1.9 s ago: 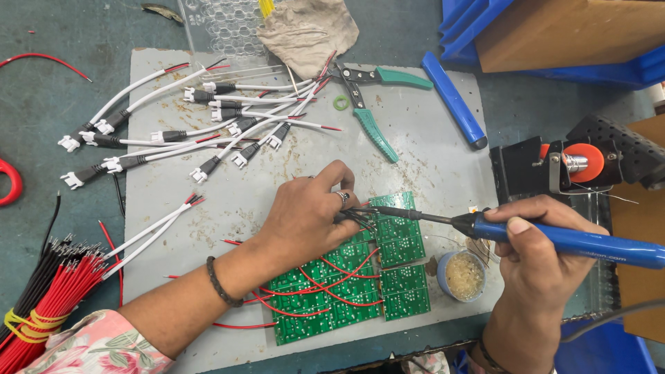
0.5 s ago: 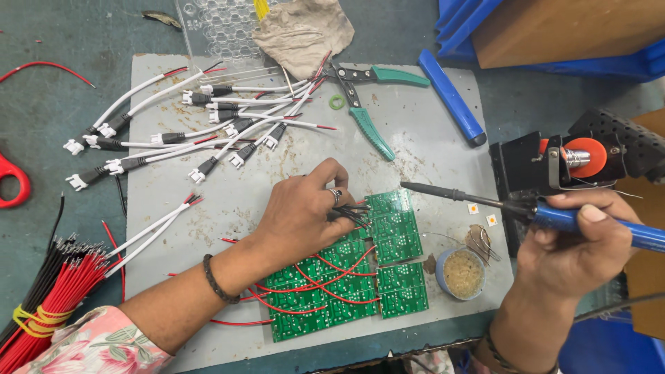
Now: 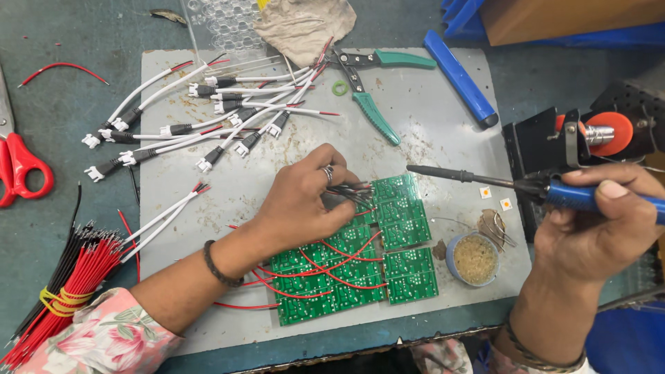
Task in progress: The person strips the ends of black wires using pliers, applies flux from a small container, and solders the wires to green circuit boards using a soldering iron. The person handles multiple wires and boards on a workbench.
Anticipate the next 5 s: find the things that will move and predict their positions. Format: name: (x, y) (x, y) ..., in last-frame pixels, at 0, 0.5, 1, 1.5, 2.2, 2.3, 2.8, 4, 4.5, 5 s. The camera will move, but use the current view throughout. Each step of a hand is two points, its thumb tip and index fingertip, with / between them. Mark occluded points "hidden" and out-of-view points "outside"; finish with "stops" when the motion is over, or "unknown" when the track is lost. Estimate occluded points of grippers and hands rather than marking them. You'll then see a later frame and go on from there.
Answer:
blue soldering iron: (561, 194) (563, 194) (562, 209) (535, 219) (517, 217) (517, 217) (521, 217) stops
bunch of short black wires: (348, 192) (351, 191) (338, 220) (351, 213) (350, 214) (350, 214) (349, 214) (366, 230) stops
left hand: (348, 206)/(356, 187) (348, 201)/(354, 191) (351, 215)/(363, 200) (357, 222)/(361, 211) (357, 224)/(366, 211) (358, 225)/(367, 211) (356, 226)/(364, 212) (360, 237)/(367, 223) stops
right hand: (618, 197)/(586, 205) (619, 201)/(585, 209) (627, 213)/(592, 217) (577, 218)/(544, 209) (541, 211)/(517, 202) (538, 211)/(514, 202) (553, 206)/(524, 201) (543, 207)/(518, 207) (542, 209)/(517, 205) (552, 209)/(525, 204)

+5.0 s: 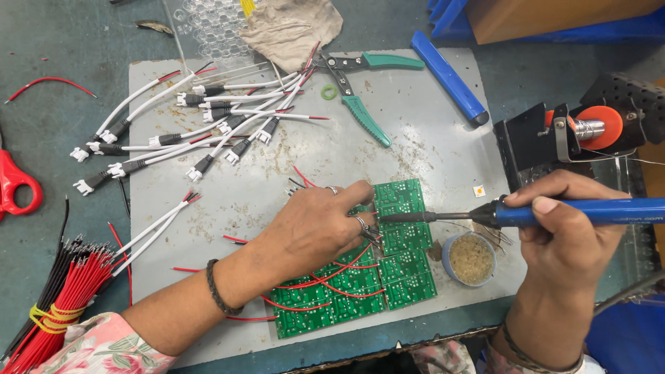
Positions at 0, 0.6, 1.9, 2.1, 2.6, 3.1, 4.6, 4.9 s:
blue soldering iron: (523, 214) (527, 210) (602, 279) (596, 293) (620, 296) (648, 306) outside outside
bunch of short black wires: (369, 233) (369, 232) (365, 206) (376, 227) (364, 234) (368, 223) (365, 238) (365, 237)
left hand: (360, 236)/(366, 226) (359, 236)/(366, 226) (358, 217)/(378, 198) (368, 239)/(388, 215) (367, 245)/(377, 228) (368, 237)/(377, 218) (377, 247)/(376, 233) (374, 246)/(376, 232)
right hand: (552, 203)/(524, 199) (567, 201)/(536, 200) outside/(630, 289) outside/(629, 310) outside/(639, 302) outside outside outside

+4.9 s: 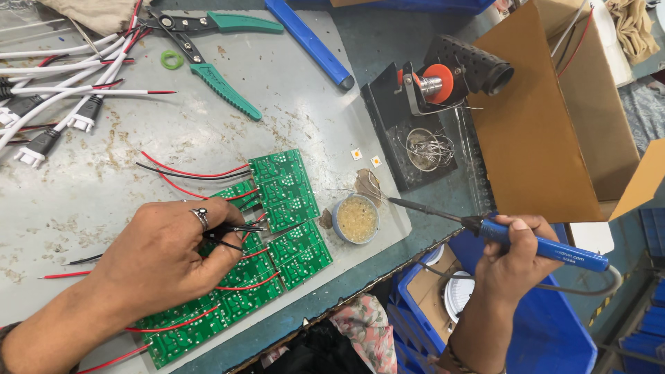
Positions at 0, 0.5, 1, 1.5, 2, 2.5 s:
blue soldering iron: (499, 231) (497, 231) (504, 231) (480, 213) (421, 215) (405, 213)
bunch of short black wires: (226, 232) (225, 233) (229, 231) (227, 228) (223, 243) (229, 245)
left hand: (238, 239)/(238, 223) (237, 240)/(237, 225) (241, 237)/(239, 223) (229, 240)/(229, 225) (227, 256)/(229, 239) (228, 259)/(230, 237)
right hand: (520, 223)/(506, 229) (520, 223)/(506, 229) (528, 223)/(513, 230) (518, 213)/(498, 223) (438, 205)/(453, 208) (423, 200)/(429, 203)

